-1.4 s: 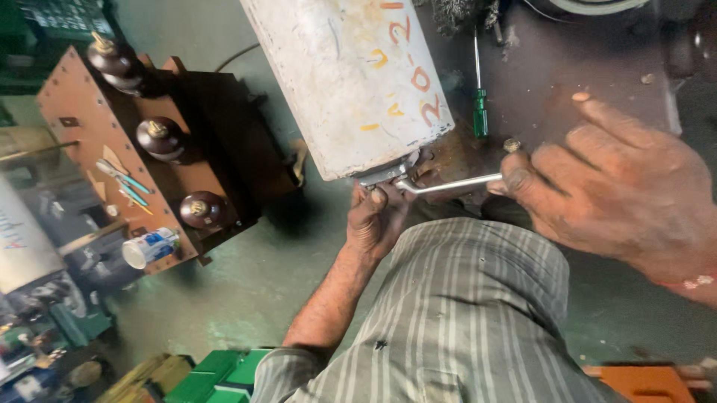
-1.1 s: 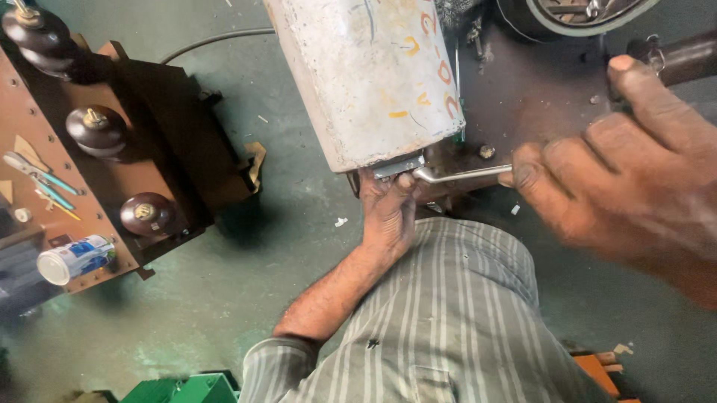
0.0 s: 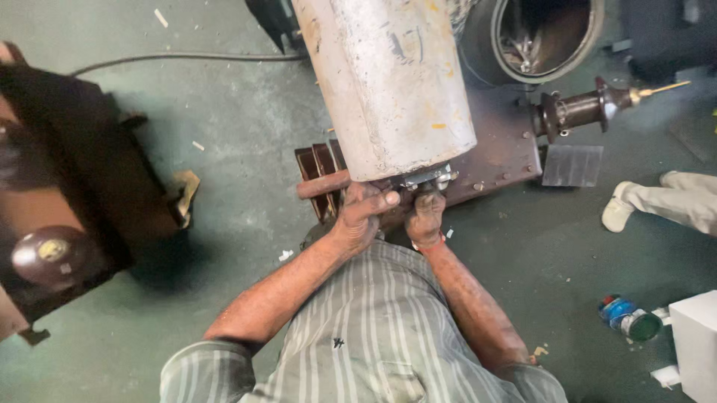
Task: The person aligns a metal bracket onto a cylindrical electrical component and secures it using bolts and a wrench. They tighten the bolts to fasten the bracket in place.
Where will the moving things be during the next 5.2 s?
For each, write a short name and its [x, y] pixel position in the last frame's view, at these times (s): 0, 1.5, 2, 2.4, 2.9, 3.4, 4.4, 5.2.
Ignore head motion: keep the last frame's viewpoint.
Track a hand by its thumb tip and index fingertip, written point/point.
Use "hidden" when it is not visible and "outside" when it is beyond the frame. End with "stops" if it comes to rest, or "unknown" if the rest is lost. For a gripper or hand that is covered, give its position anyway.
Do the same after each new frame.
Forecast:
steel ring wrench: [431, 185] [482, 218] [470, 213] [486, 209] [461, 200] [411, 174] [421, 246] [444, 199]
left hand: [390, 200]/[400, 154] [428, 205]/[430, 164] [432, 204]/[434, 175] [430, 204]/[430, 178] [416, 207]/[412, 175] [377, 179]/[388, 156] [352, 188]/[391, 162] [409, 179]/[432, 174]
right hand: [425, 187]/[399, 185] [495, 233]/[556, 215] [472, 216]/[529, 230] [483, 209]/[543, 220] [461, 202]/[487, 192] [414, 192]/[403, 180] [422, 257]/[401, 259] [438, 211]/[432, 214]

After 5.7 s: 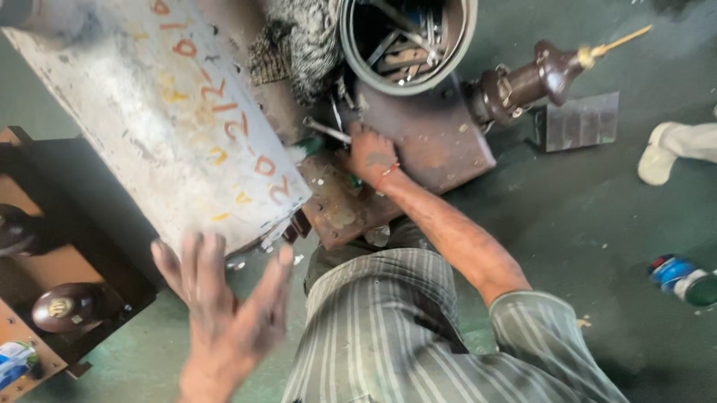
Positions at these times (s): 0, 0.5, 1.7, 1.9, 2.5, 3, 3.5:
steel ring wrench: [334, 133] [509, 125] [461, 117] [407, 231] outside [107, 361] [21, 228]
green-handled screwdriver: [338, 118] [433, 156] [479, 127] [425, 238] [216, 393] [110, 350] [33, 218]
black tool bucket: [407, 39] [407, 39] [499, 118] [446, 216] [232, 361] [133, 330] [71, 203]
left hand: [277, 277]/[288, 259] [329, 282]/[298, 266] [389, 279]/[365, 248] [424, 317]/[410, 283] [274, 390]/[230, 389] [172, 354]/[135, 353] outside
right hand: [338, 152]/[353, 132] [449, 149]/[451, 145] [507, 201]/[512, 173] [480, 275]/[472, 250] [281, 382]/[243, 377] [170, 347]/[116, 344] [89, 252]/[59, 242]

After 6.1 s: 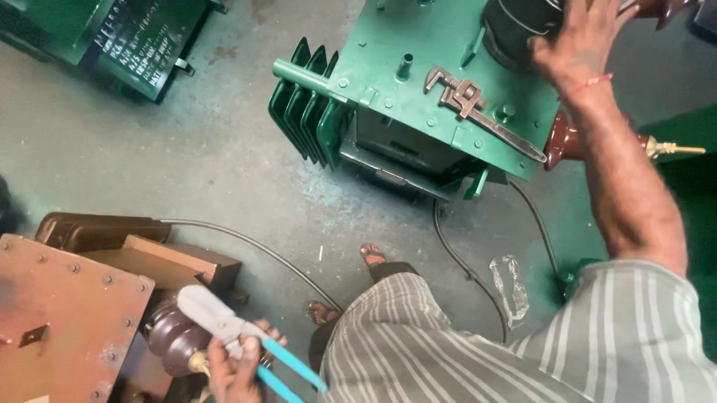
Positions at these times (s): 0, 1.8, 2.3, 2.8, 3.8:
left hand: [250, 343]/[235, 325] outside outside outside outside
right hand: [538, 41]/outside outside outside outside outside

